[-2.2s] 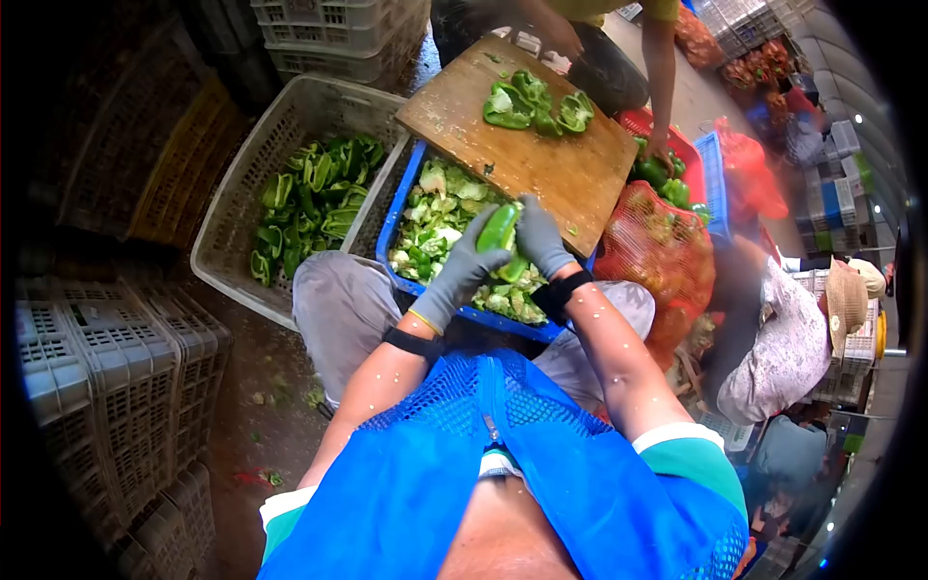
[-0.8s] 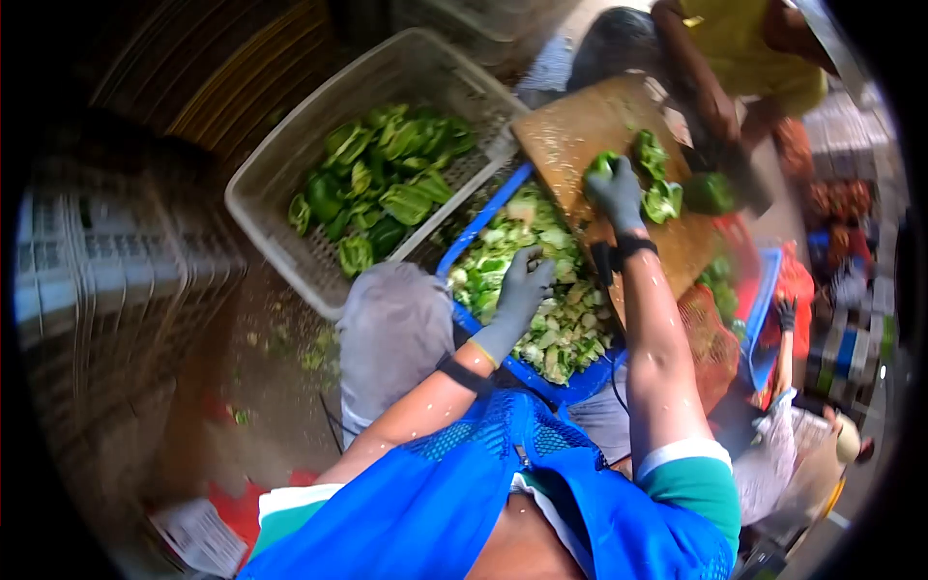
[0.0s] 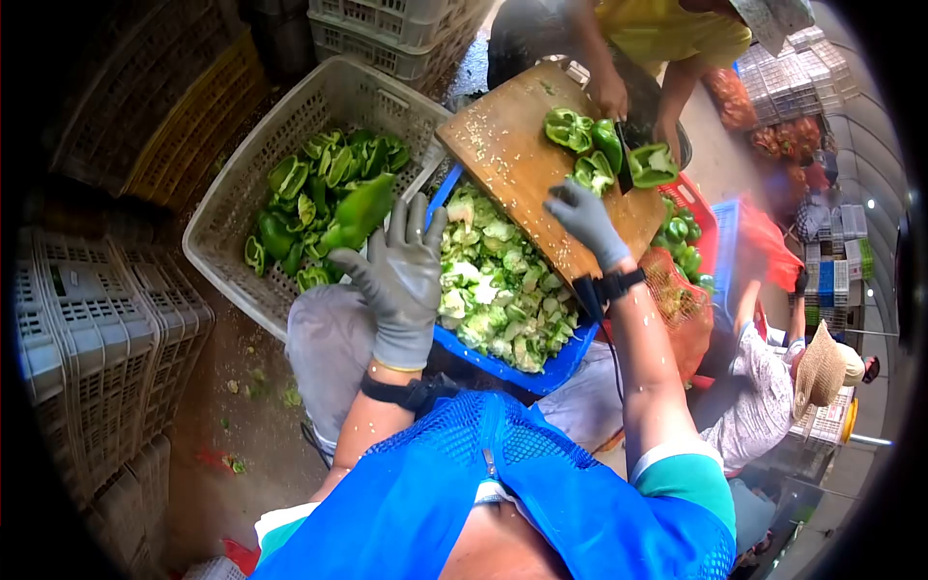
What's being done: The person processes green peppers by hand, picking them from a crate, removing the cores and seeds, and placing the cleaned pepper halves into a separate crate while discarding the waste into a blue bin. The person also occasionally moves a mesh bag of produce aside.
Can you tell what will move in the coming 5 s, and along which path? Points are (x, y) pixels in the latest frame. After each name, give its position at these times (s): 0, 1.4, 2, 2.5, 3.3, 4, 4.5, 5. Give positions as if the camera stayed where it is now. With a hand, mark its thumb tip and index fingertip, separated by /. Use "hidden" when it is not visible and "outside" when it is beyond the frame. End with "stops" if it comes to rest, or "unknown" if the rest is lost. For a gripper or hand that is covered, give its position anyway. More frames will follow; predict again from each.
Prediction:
green pepper half: (362, 210) (341, 240) stops
green pepper half: (592, 174) (542, 204) (464, 249) (291, 224) hidden hidden hidden hidden
large green pepper half: hidden (547, 108) (547, 108) (547, 108) (546, 178) (477, 246) (457, 227) (275, 207)
green pepper half: hidden hidden hidden hidden (551, 141) (551, 141) (551, 141) (533, 134)
left hand: (330, 255)/(382, 197) (502, 259)/(490, 241) (483, 235)/(479, 231) (501, 242)/(486, 213) (478, 233)/(476, 231) (487, 241)/(458, 209) (401, 212)/(402, 186) (452, 217)/(446, 207)
right hand: (546, 203)/(552, 191) (543, 223)/(551, 212) (488, 268)/(491, 254) (519, 231)/(520, 208) (532, 185)/(553, 182) (492, 303)/(515, 278) (506, 251)/(519, 226) (506, 152)/(527, 138)

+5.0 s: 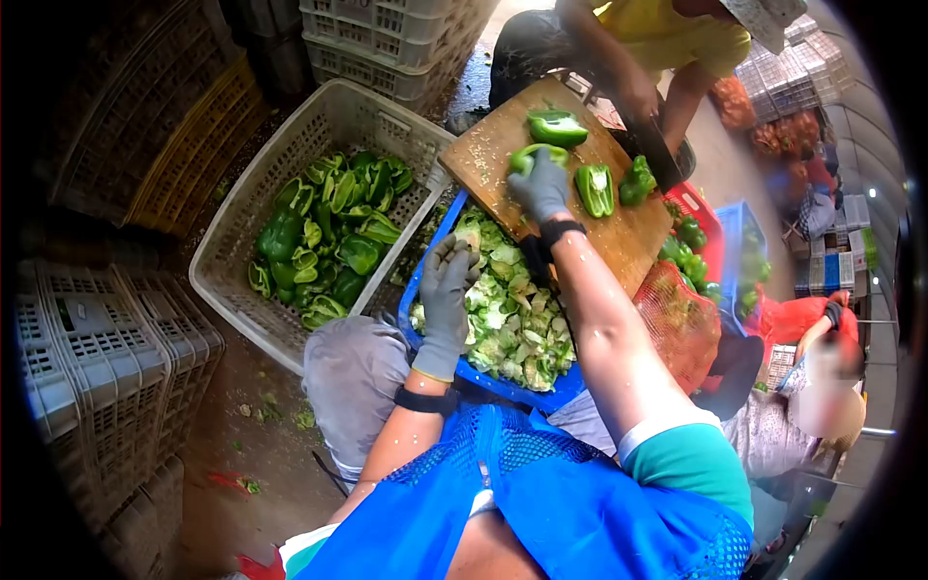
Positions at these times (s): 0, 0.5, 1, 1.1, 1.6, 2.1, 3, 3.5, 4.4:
green pepper half: (594, 190) (594, 190) (594, 185) (558, 192) (514, 323) (408, 271) hidden hidden hidden
green pepper half: (538, 158) (479, 289) hidden hidden hidden hidden hidden hidden hidden
green pepper half: hidden hidden hidden hidden (577, 174) (577, 174) (549, 222) (543, 355) hidden
left hand: (460, 250)/(453, 238) (484, 264)/(478, 244) (471, 251)/(480, 241) (459, 249)/(479, 249) (512, 292)/(518, 261) (390, 263)/(394, 241) (504, 269)/(484, 246) (530, 349)/(530, 319) (503, 236)/(496, 202)
right hand: (511, 176)/(532, 159) (526, 303)/(537, 295) (580, 207)/(591, 196) (569, 219)/(572, 211) (509, 339)/(504, 305) (515, 296)/(532, 287) (539, 242)/(545, 236) (536, 354)/(541, 326) (579, 285)/(572, 279)

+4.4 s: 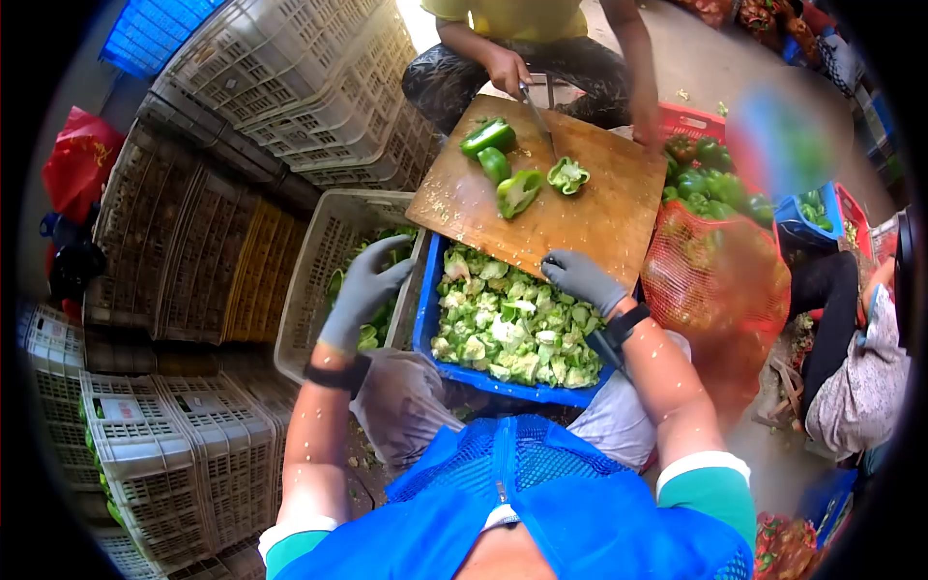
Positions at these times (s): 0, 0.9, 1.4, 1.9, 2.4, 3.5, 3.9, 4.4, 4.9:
green pepper half: (519, 191) (543, 290) (538, 307) (492, 279) (363, 253) hidden hidden hidden hidden
green pepper half: (494, 164) (494, 164) (494, 164) (494, 164) (465, 169) (498, 264) (541, 238) (364, 248) hidden
green pepper half: hidden hidden hidden hidden (512, 185) (512, 185) (512, 185) (518, 194) (524, 239)
left hand: (414, 265)/(408, 242) (547, 326)/(535, 286) (544, 332)/(537, 302) (506, 290)/(495, 281) (467, 186)/(442, 164) (504, 276)/(481, 260) (482, 277)/(480, 257) (504, 209)/(510, 191) (523, 243)/(517, 245)
right hand: (545, 272)/(546, 269) (525, 259)/(511, 269) (519, 274)/(505, 284) (516, 261)/(486, 252) (532, 219)/(524, 220) (492, 285)/(499, 250) (549, 227)/(551, 212) (570, 193)/(567, 187) (531, 230)/(524, 218)

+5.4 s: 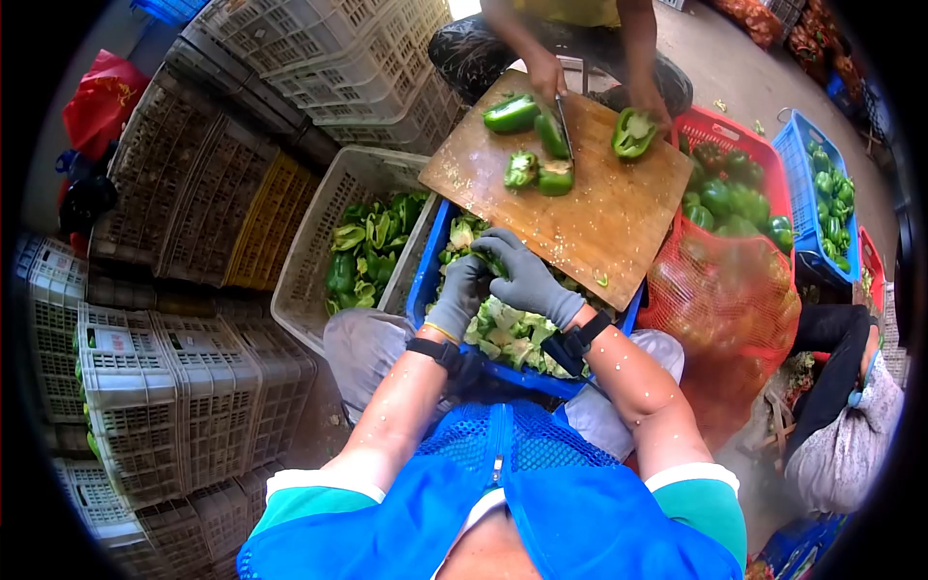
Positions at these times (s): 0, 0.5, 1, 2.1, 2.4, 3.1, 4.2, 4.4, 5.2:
green pepper half: (490, 261) (568, 208) (310, 252) hidden hidden hidden hidden hidden hidden
small green pepper piece with core: (521, 170) (521, 170) (512, 162) (484, 194) hidden hidden hidden hidden hidden
small green pepper piece with core: (555, 177) (555, 177) (555, 177) (555, 177) (551, 171) (515, 289) hidden hidden hidden
green pepper half: (634, 133) (634, 133) (634, 133) (634, 133) (634, 133) (634, 133) (566, 193) (544, 215) hidden
green pepper half: (551, 135) (551, 135) (551, 135) (551, 135) (551, 135) (551, 135) (551, 135) (551, 135) (524, 147)
left hand: (483, 257)/(492, 248) (490, 292)/(494, 272) (508, 165)/(513, 145) (529, 259)/(526, 225) (528, 200)/(531, 178) (527, 342)/(528, 288) (551, 219)/(544, 192) (520, 234)/(516, 215) (518, 171)/(517, 146)
right hand: (499, 279)/(478, 246) (572, 207)/(577, 188) (567, 185)/(567, 177) (512, 207)/(514, 185) (557, 191)/(554, 176) (591, 184)/(587, 175) (565, 196)/(581, 189) (541, 216)/(544, 205) (557, 180)/(559, 179)

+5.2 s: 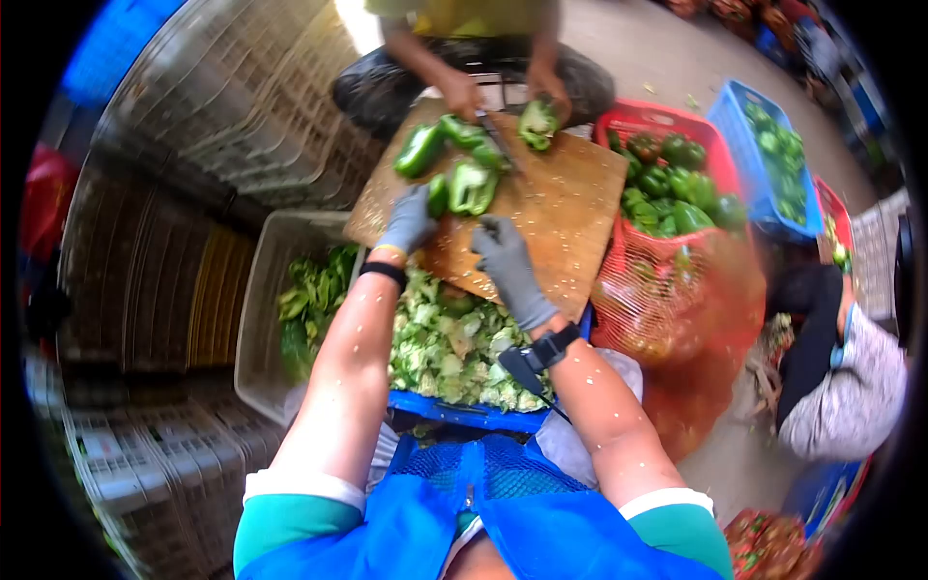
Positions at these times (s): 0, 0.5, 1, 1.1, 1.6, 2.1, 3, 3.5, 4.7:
green pepper half: (435, 196) (455, 295) hidden hidden hidden hidden hidden hidden hidden
green pepper half: (471, 186) (471, 186) (471, 186) (462, 193) (417, 300) (343, 324) hidden hidden hidden
green pepper half: (538, 123) (538, 123) (538, 123) (538, 123) (538, 123) (538, 123) (446, 295) (443, 309) hidden
green pepper half: hidden (451, 168) (451, 168) (451, 168) (451, 168) (451, 168) (451, 168) (451, 168) (425, 222)
left hand: (438, 216)/(433, 189) (441, 316)/(421, 315) (454, 220)/(441, 200) (457, 192)/(447, 166) (445, 283)/(428, 270) (400, 348)/(398, 338) (466, 314)/(463, 281) (424, 328)/(404, 329) (446, 224)/(417, 211)
right hand: (473, 228)/(477, 223) (456, 261)/(465, 253) (479, 232)/(482, 221) (496, 222)/(497, 214) (443, 286)/(450, 256) (427, 270)/(423, 250) (446, 272)/(451, 266) (461, 279)/(454, 277) (470, 236)/(491, 216)

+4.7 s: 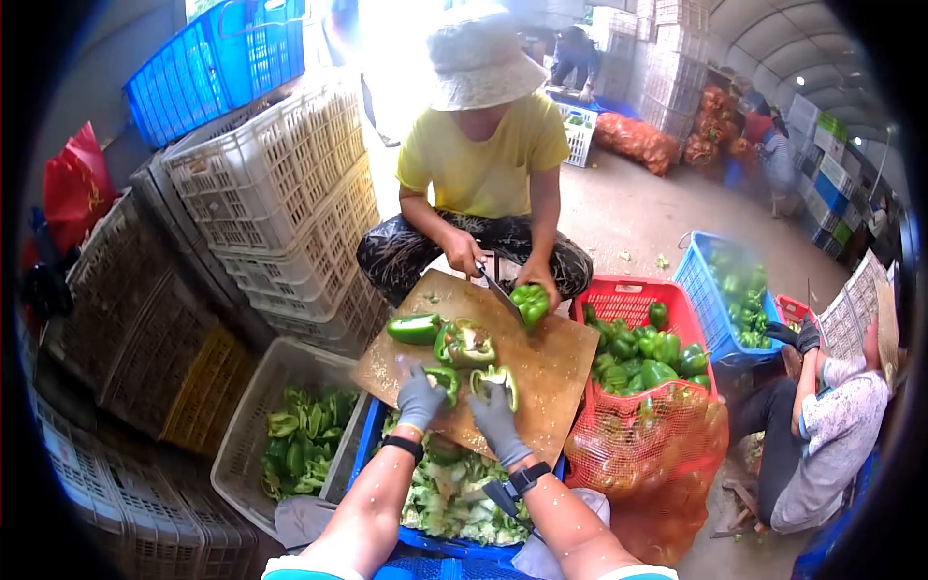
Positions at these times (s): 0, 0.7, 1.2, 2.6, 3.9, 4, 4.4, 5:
green pepper half: (439, 381) (336, 434) hidden hidden hidden hidden hidden hidden
brownish green pepper half: (494, 386) (494, 386) (501, 374) (372, 467) hidden hidden hidden hidden
brownish green pepper half: (470, 344) (470, 344) (473, 353) (468, 416) (332, 435) hidden hidden hidden
green pepper half: hidden hidden hidden hidden (511, 389) (516, 378) (521, 381) (433, 457)
left hand: (444, 384)/(420, 370) (447, 473)/(443, 451) (474, 350)/(462, 324) (363, 470)/(369, 458) (435, 482)/(411, 461) (454, 460)/(443, 438) (512, 399)/(507, 375) (430, 471)/(417, 452)
right hand: (467, 396)/(484, 381) (435, 425)/(433, 405) (485, 388)/(482, 381) (471, 404)/(488, 386) (435, 424)/(432, 412) (494, 387)/(494, 378) (525, 378)/(535, 367) (426, 463)/(427, 450)

